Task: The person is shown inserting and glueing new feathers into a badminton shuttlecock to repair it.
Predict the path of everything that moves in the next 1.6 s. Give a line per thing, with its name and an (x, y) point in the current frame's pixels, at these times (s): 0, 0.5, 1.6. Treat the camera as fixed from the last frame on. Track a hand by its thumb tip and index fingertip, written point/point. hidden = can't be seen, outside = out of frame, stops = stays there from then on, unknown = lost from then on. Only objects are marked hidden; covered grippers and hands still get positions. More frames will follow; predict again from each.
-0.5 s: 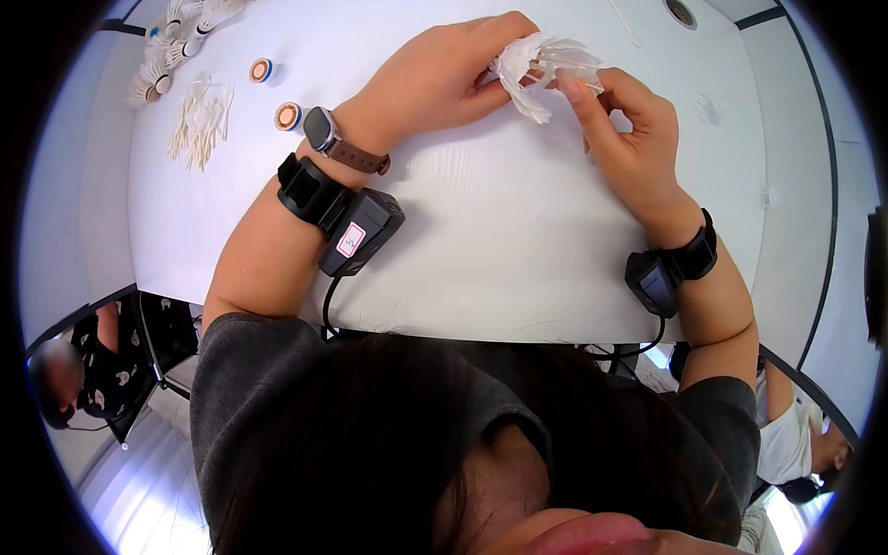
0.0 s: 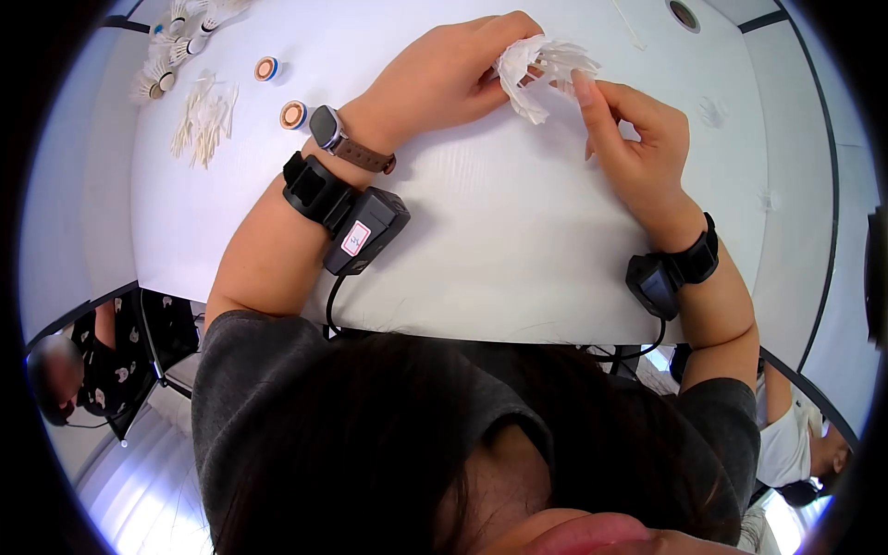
left hand: (518, 90)/(539, 45) (523, 86)/(539, 49) outside
right hand: (573, 89)/(573, 98) (570, 88)/(572, 104) (523, 181)/(507, 115)

